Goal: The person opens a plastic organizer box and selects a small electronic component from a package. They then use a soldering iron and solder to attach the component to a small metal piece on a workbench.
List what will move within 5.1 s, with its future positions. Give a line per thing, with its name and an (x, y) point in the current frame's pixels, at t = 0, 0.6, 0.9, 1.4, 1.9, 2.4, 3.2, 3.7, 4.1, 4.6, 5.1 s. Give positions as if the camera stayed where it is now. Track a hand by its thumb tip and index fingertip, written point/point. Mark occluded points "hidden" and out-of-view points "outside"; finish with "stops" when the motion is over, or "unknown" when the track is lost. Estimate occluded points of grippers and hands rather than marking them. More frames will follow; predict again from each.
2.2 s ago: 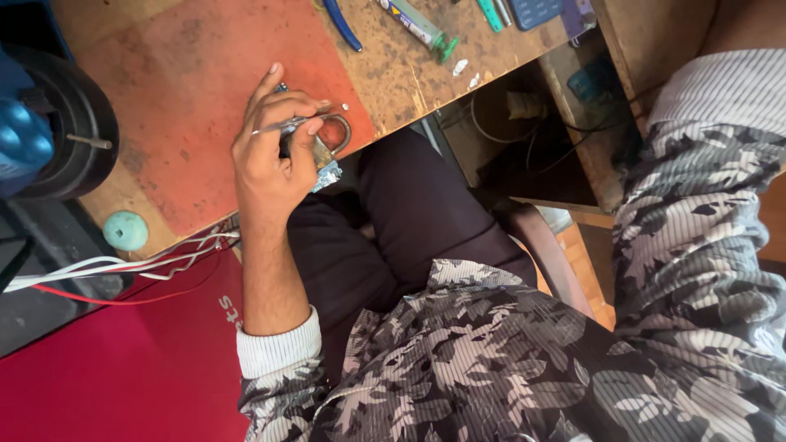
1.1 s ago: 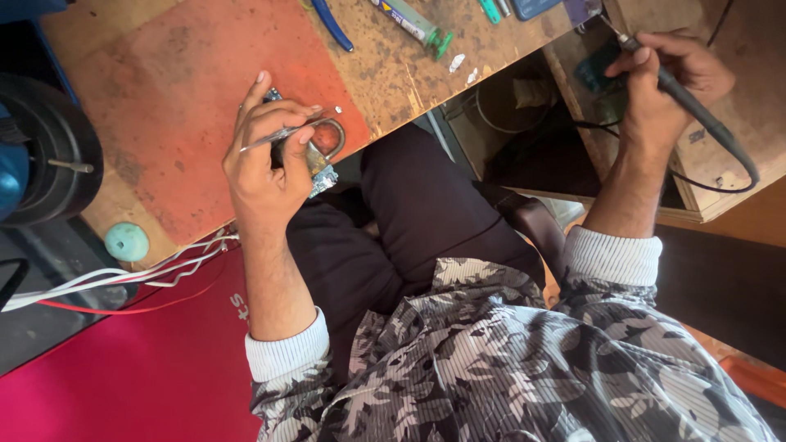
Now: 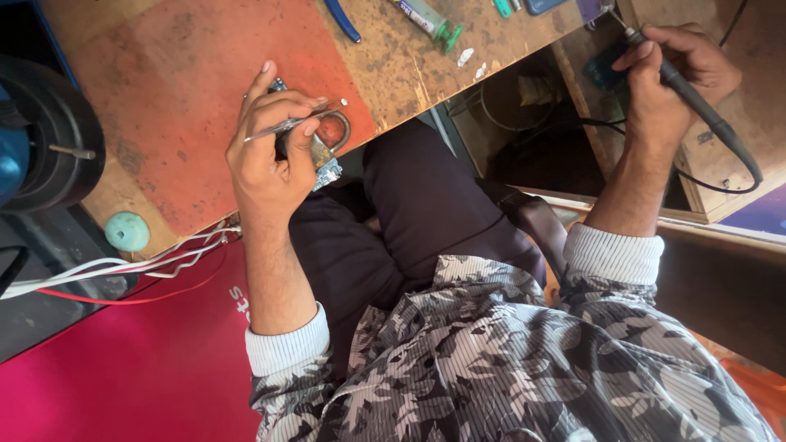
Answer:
gray soldering iron: (690, 96) (641, 114) (468, 120) (455, 121) stops
right hand: (642, 29)/(645, 28) (584, 70)/(584, 55) (396, 105)/(395, 91) (388, 111)/(383, 99) (384, 114)/(382, 102) stops

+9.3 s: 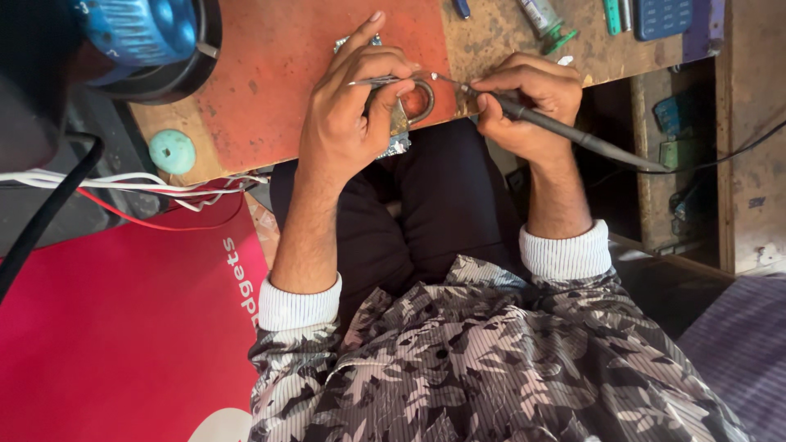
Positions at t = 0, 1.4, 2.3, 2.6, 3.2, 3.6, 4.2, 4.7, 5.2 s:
gray soldering iron: (548, 123) (547, 125) (548, 127) (547, 127) (563, 114) (557, 116) stops

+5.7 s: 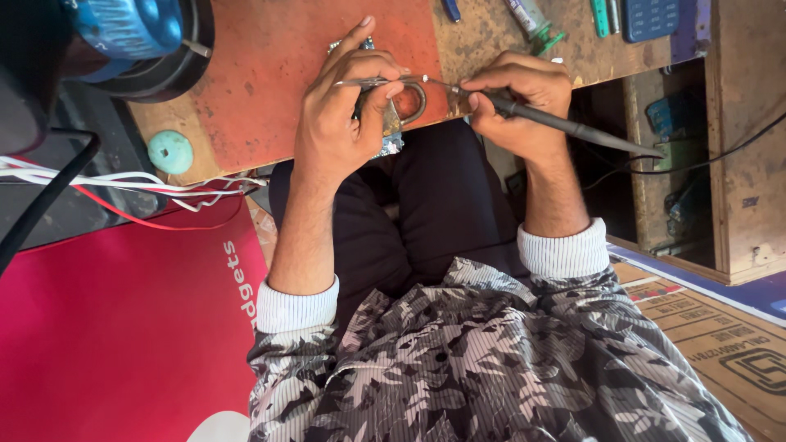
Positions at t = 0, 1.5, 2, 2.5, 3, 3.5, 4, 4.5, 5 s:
gray soldering iron: (542, 117) (716, 158) (643, 137) (579, 120) (513, 149) stops
right hand: (470, 95)/(469, 80) (719, 98)/(714, 101) (636, 104)/(621, 100) (559, 93)/(540, 88) (462, 106)/(467, 97) (458, 107)/(461, 97) stops

